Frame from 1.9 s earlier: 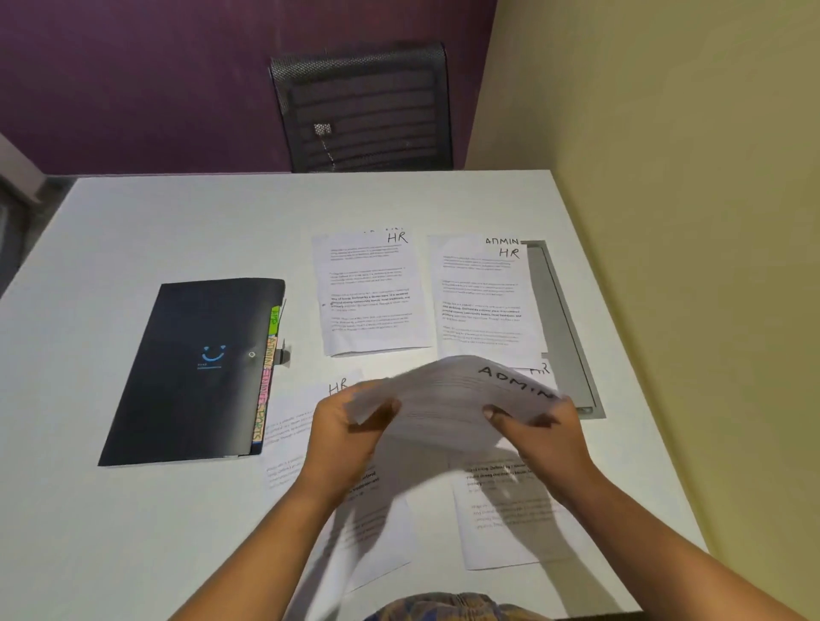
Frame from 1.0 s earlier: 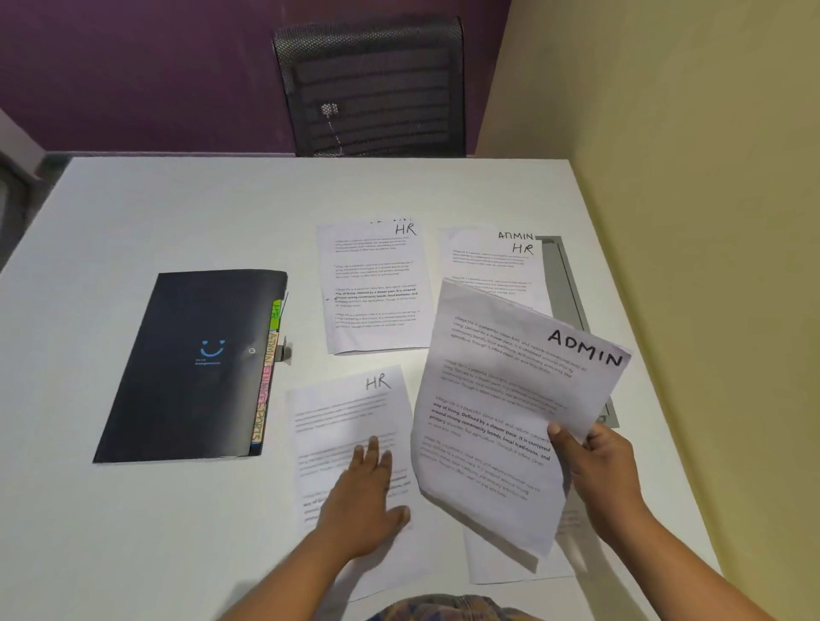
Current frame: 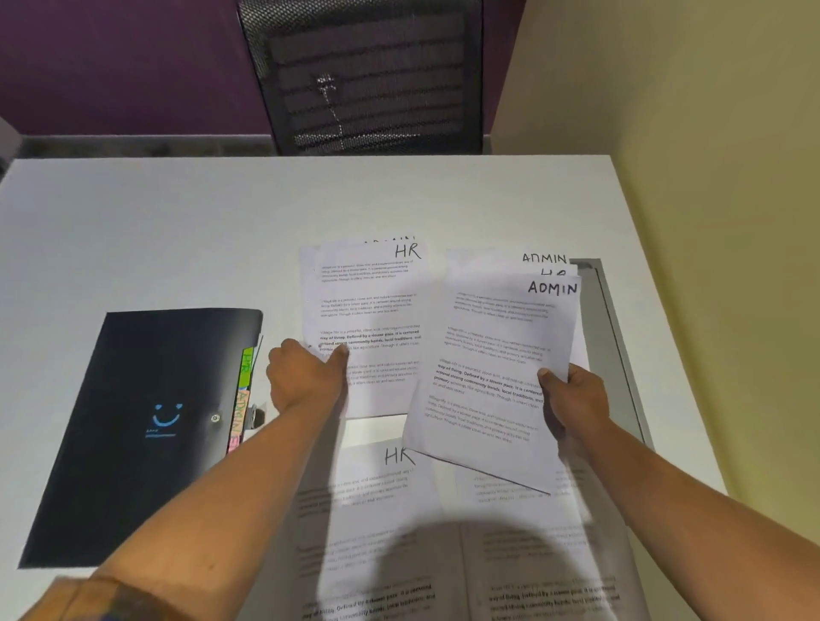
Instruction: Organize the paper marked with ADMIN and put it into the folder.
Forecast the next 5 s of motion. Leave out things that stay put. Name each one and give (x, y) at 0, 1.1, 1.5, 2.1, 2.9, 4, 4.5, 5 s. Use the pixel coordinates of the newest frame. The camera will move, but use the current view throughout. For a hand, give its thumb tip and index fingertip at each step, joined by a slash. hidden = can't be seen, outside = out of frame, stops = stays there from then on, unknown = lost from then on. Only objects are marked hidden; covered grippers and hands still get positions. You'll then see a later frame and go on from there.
stack of ADMIN papers: (497, 374) (495, 381) (494, 381) (497, 370) (442, 314) (492, 349) (453, 393) (436, 388)
paper marked ADMIN: (378, 241) (340, 312) (323, 314) (357, 312) (427, 471) (475, 391) (452, 391) (435, 383)
paper marked HR: (368, 327) (348, 328) (361, 340) (351, 342) (324, 347) stops
left hand: (345, 344)/(302, 348) (283, 331)/(277, 347) (276, 317)/(277, 333) (249, 352)/(260, 353) (369, 426)/(366, 406) (375, 428)/(368, 433) (392, 414)/(384, 405) (367, 402)/(377, 400)
right hand: (544, 371)/(539, 370) (544, 370)/(542, 369) (543, 369)/(543, 369) (530, 356)/(525, 355) (524, 374)/(491, 371) (506, 422)/(518, 397) (496, 399)/(498, 393) (524, 366)/(515, 380)

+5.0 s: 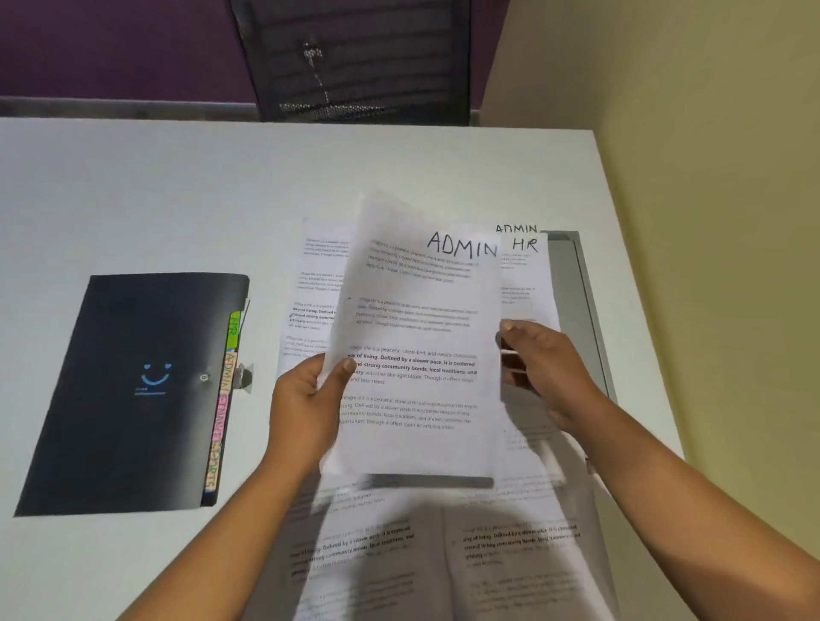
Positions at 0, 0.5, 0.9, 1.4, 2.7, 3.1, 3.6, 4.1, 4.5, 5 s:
stack of ADMIN papers: (416, 346) (395, 338) (386, 338) (376, 347) (344, 441) (367, 468) (413, 488) (476, 466) (423, 519) (417, 474)
paper marked ADMIN: (416, 346) (395, 338) (386, 338) (376, 347) (344, 441) (302, 441) (401, 330) hidden hidden hidden
paper marked ADMIN: (512, 228) (512, 228) (501, 292) (492, 301) (578, 378) (443, 515) (456, 552) (495, 510) hidden hidden
paper marked HR: (523, 294) (523, 294) (500, 306) (483, 292) hidden (448, 338) stops
left hand: (350, 357)/(360, 356) (323, 357)/(339, 355) (318, 360)/(336, 359) (308, 368)/(321, 368) (278, 475)/(297, 469) (345, 511)/(343, 485) (359, 540)/(356, 490) (356, 531)/(340, 526) (370, 529)/(361, 528) (347, 508)/(350, 474)
right hand: (499, 327)/(491, 340) (520, 359)/(558, 361) (528, 356)/(551, 345) (544, 320)/(557, 346) (713, 496)/(709, 488) (545, 591)/(553, 545) (507, 540)/(502, 490) (492, 511)/(523, 482) (477, 511)/(501, 533) (448, 509)/(466, 491)

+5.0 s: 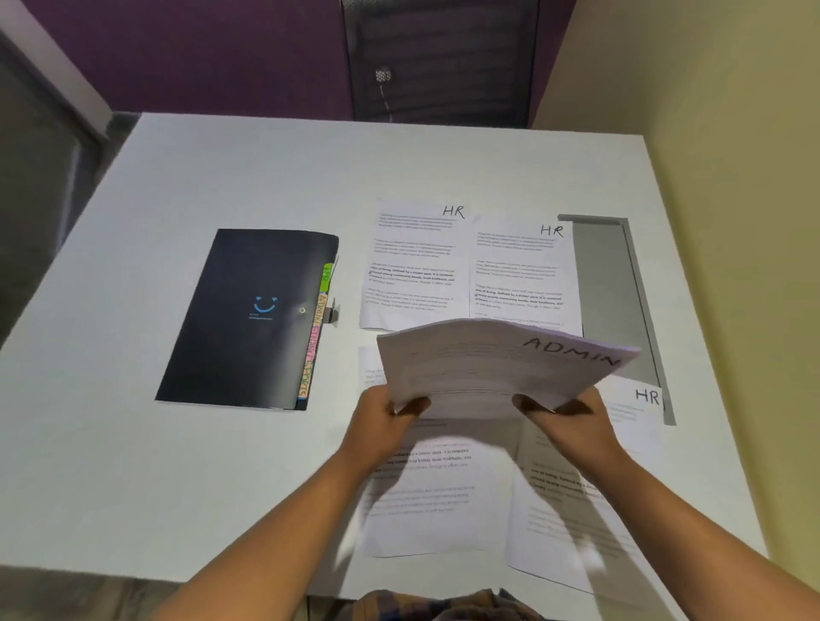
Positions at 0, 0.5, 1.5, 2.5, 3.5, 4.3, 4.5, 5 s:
black expanding folder: (254, 316) (254, 316) (251, 315) (241, 313) (217, 354) (230, 362) (236, 363) (236, 356)
stack of ADMIN papers: (487, 369) (469, 352) (417, 383) (443, 401) (395, 377) (364, 343) (351, 340) (327, 354)
left hand: (426, 397)/(430, 371) (379, 405)/(389, 413) (306, 386)/(270, 363) (260, 389)/(280, 341) (247, 417)/(246, 386) (256, 403)/(241, 410) (260, 405)/(242, 419) (257, 394)/(242, 409)
right hand: (513, 394)/(530, 377) (523, 351)/(519, 339) (461, 409)/(456, 409) (485, 420)/(475, 418) (444, 396)/(436, 390) (413, 352)/(407, 356) (399, 347)/(396, 357) (366, 359)/(364, 376)

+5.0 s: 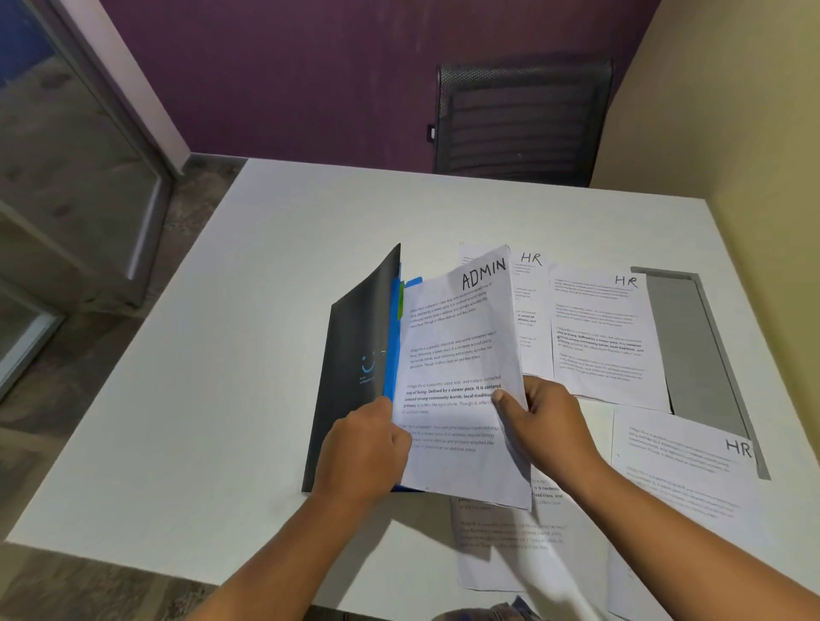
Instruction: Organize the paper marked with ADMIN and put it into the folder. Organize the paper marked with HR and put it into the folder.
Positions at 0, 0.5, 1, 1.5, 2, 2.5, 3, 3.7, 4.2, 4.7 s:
black expanding folder: (361, 378) (380, 377) (389, 375) (356, 381) (347, 377) (340, 380) stops
stack of ADMIN papers: (457, 380) (441, 364) (435, 364) hidden hidden hidden hidden hidden hidden hidden
paper marked HR: (512, 519) (512, 519) (512, 519) (512, 519) (512, 519) (627, 490) (676, 503) (724, 477) (809, 365) (788, 322)
paper marked HR: (689, 506) (689, 506) (689, 506) (689, 506) (689, 506) (689, 506) (721, 536) (795, 511) (608, 474) (605, 459)
left hand: (396, 413)/(384, 426) (418, 414)/(406, 424) (433, 397)/(421, 404) (415, 446)/(409, 410) (412, 454)/(399, 423) (503, 481)/(463, 468) (502, 479)/(493, 480) (479, 455)/(495, 445) (537, 451)/(541, 447) (515, 432)/(522, 421)
right hand: (497, 388)/(493, 404) (461, 373)/(459, 383) (433, 381)/(451, 399) (600, 493)/(596, 501) (641, 540)/(634, 547) (744, 529)/(729, 522) (746, 544)/(781, 537) outside (639, 461)/(632, 451) (633, 457)/(628, 446)

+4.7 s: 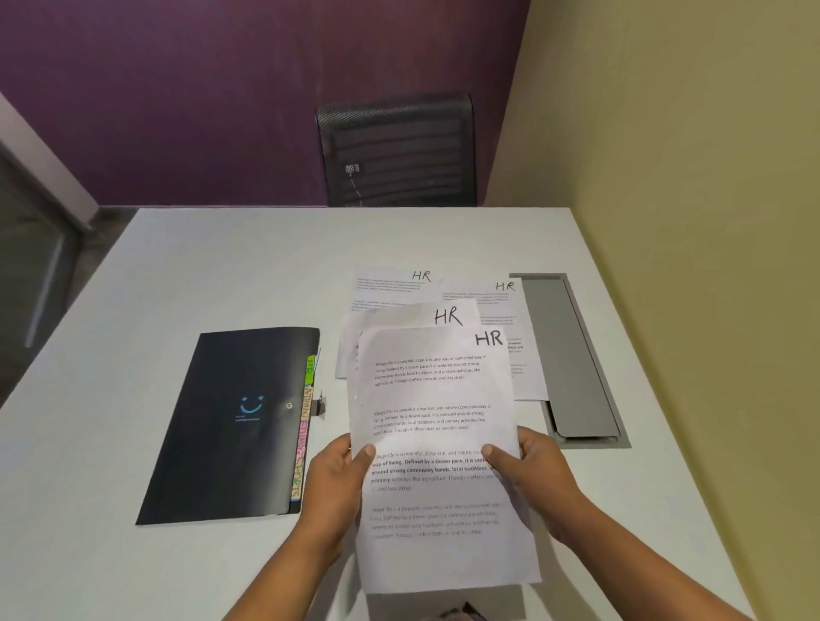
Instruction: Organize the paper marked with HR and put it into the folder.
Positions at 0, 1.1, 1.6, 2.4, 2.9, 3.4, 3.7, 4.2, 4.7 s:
paper marked HR: (410, 318) hidden hidden hidden (414, 295) (433, 299) (441, 334) (455, 240) (463, 240)
paper marked HR: (442, 455) (400, 347) (403, 346) hidden hidden hidden hidden (468, 269) (479, 269)
paper marked HR: (388, 292) (388, 292) (388, 267) (404, 332) (384, 284) (415, 276) (425, 319) (433, 208) (448, 200)
paper marked HR: (502, 320) (487, 333) (504, 322) (459, 434) (459, 439) (468, 458) (473, 473) (468, 393) (474, 359)
left hand: (374, 443)/(381, 432) (354, 327)/(357, 340) (373, 336)/(370, 338) (416, 425)/(395, 410) (383, 412)/(395, 406) (392, 394)/(420, 394) (388, 403)/(419, 407) (422, 392)/(417, 371) (413, 370)/(420, 351)
right hand: (484, 448)/(479, 438) (503, 355)/(535, 352) (539, 340)/(537, 347) (488, 451)/(480, 431) (521, 467)/(499, 466) (495, 448)/(500, 412) (500, 451)/(494, 431) (517, 396)/(512, 380) (502, 371)/(505, 355)

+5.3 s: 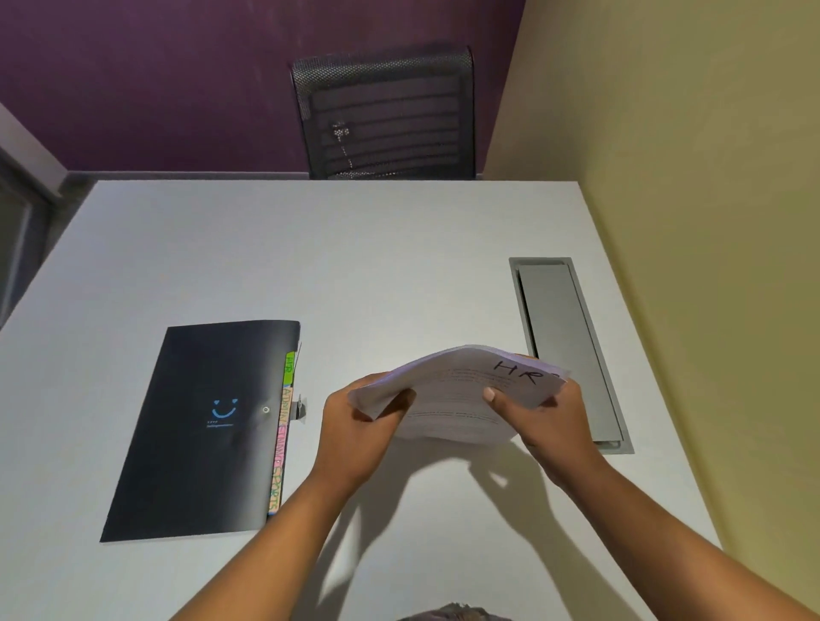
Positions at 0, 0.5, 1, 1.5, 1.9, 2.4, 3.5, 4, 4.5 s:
black expanding folder: (209, 426) (209, 426) (209, 426) (209, 426) (209, 426) (215, 423) (273, 419) (375, 420) (366, 410)
paper marked HR: (457, 391) (462, 372) (448, 386) (460, 431) (435, 429) (448, 436) (464, 418) (497, 410) (461, 415)
left hand: (410, 391)/(415, 374) (407, 379)/(416, 361) (399, 399)/(403, 400) (379, 432)/(394, 437) (372, 476)/(361, 465) (276, 497)/(207, 465) (300, 484)/(282, 484) (376, 485)/(375, 524) (371, 477)/(375, 515)
right hand: (485, 391)/(495, 363) (487, 378)/(494, 337) (478, 398)/(471, 393) (505, 426)/(491, 422) (497, 447)/(479, 448) (508, 464)/(493, 459) (528, 455)/(507, 444) (563, 441)/(543, 449) (525, 435)/(506, 468)

